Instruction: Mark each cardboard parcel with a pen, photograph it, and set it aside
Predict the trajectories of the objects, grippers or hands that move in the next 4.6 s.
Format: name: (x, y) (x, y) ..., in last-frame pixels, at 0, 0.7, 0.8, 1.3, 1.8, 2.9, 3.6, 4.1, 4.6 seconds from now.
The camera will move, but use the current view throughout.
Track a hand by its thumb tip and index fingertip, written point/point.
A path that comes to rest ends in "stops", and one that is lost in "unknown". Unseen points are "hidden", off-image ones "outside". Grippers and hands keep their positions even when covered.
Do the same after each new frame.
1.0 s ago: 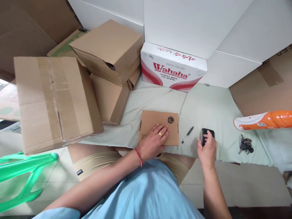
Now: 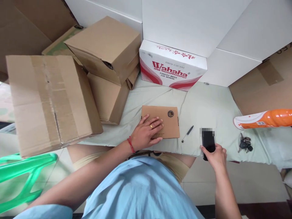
black smartphone: (208, 144) (175, 134) (172, 130) (170, 130) (204, 141) (210, 149) stops
small flat cardboard box with round logo: (160, 122) (160, 122) (160, 122) (160, 122) (160, 122) (181, 124) (228, 101) stops
narrow taped cardboard box: (54, 102) (54, 102) (54, 102) (54, 102) (54, 102) (54, 102) (54, 102) (54, 102) (65, 110)
left hand: (162, 137)/(165, 126) (162, 137)/(164, 125) (162, 137)/(164, 125) (161, 137)/(164, 126) (161, 139)/(165, 126) (145, 130)/(145, 121) (144, 135)/(147, 136) unknown
right hand: (201, 145)/(212, 144) (169, 141)/(182, 132) (166, 137)/(180, 128) (164, 133)/(179, 124) (197, 143)/(210, 141) (192, 133)/(191, 132) (216, 120)/(216, 124) (213, 139)/(211, 140) (203, 136)/(200, 136)

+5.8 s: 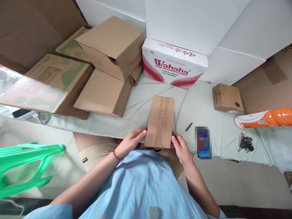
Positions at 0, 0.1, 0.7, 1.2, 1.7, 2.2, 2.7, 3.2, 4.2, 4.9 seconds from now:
narrow taped cardboard box: (161, 122) (161, 121) (171, 119) (172, 118) (166, 118) (154, 120) (153, 120) (160, 120) (175, 120) (160, 126)
left hand: (148, 130)/(152, 130) (149, 134)/(152, 127) (161, 148)/(165, 140) (154, 135)/(161, 131) (156, 136)/(155, 142) (149, 134)/(153, 134) (148, 128)/(139, 121) unknown
right hand: (172, 136)/(170, 131) (172, 134)/(169, 130) (183, 132)/(177, 129) (181, 136)/(180, 128) (172, 143)/(179, 128) (166, 153)/(166, 137) (157, 158)/(151, 150) (189, 140)/(184, 139) (175, 144)/(173, 138) (199, 132)/(185, 130)

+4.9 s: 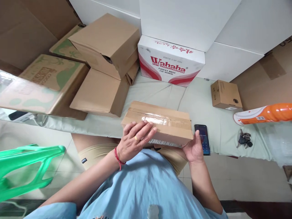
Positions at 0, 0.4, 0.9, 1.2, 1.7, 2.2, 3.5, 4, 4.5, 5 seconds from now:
pen with black ends: (186, 126) (186, 126) (186, 126) (186, 126) (186, 126) (184, 128) (187, 122) (166, 97) (159, 96) (160, 97)
narrow taped cardboard box: (158, 124) (163, 123) (170, 119) (169, 127) (157, 128) (160, 130) (163, 131) stops
left hand: (146, 134)/(156, 129) (147, 132)/(158, 133) (145, 125)/(145, 118) (134, 121)/(131, 112) (145, 143)/(148, 133) (145, 133)/(138, 145) (168, 140)/(170, 136) (170, 136)/(176, 129) stops
right hand: (197, 130)/(183, 127) (189, 137)/(183, 131) (174, 142)/(180, 137) (196, 140)/(198, 120) (189, 113)/(186, 109) (187, 127)/(184, 128) (183, 110)/(183, 107) (165, 99)/(163, 101) (163, 98)/(162, 101) (162, 100)/(161, 103)

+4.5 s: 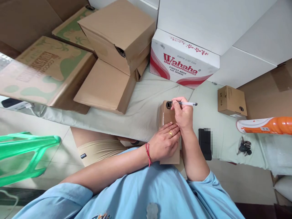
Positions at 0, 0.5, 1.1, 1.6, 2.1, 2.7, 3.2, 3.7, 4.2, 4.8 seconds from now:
pen with black ends: (184, 103) (184, 104) (185, 105) (188, 107) (184, 104) (186, 107) (185, 108) (181, 103) (181, 102) (189, 106)
right hand: (174, 101)/(172, 103) (173, 102)/(170, 105) (174, 104)/(172, 108) (179, 103)/(176, 106) (176, 101)/(174, 104) (178, 104)/(176, 107) (176, 106)/(175, 109) (173, 102)/(171, 104) (174, 100)/(172, 102) (182, 101)/(181, 103)

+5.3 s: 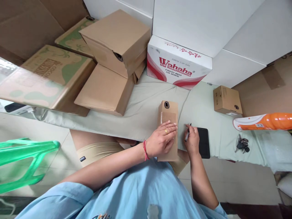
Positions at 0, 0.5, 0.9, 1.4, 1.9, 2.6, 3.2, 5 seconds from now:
black smartphone: (204, 143) (203, 140) (202, 141) (202, 139) (182, 119) (198, 120) (204, 138) (206, 139)
left hand: (173, 137)/(180, 134) (173, 152)/(174, 143) (167, 153)/(175, 149) (169, 156)/(173, 150) (165, 155)/(167, 146) (156, 147)/(158, 149) (148, 144)/(159, 140) (129, 62)/(89, 23)
right hand: (188, 131)/(185, 125) (197, 143)/(209, 141) (195, 145)/(207, 144) (197, 144)/(206, 141) (171, 128)/(189, 118) (186, 126)/(205, 121) (196, 140)/(209, 140) (224, 138)/(227, 137)

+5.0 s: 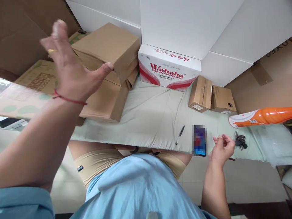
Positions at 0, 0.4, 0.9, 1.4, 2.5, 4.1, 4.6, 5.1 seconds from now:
medium plain cardboard box: (109, 52) (107, 53) (130, 88) (157, 129) (156, 126) (163, 122) (157, 134) (153, 125)
left hand: (120, 71)/(79, 38) (124, 78)/(110, 69) unknown
right hand: (220, 136)/(223, 136) (215, 139)/(217, 139) (218, 143)/(220, 142) (185, 143)/(187, 125) (180, 146)/(179, 137) (184, 141)/(187, 133) (184, 149)/(183, 142) (182, 142)/(180, 131)

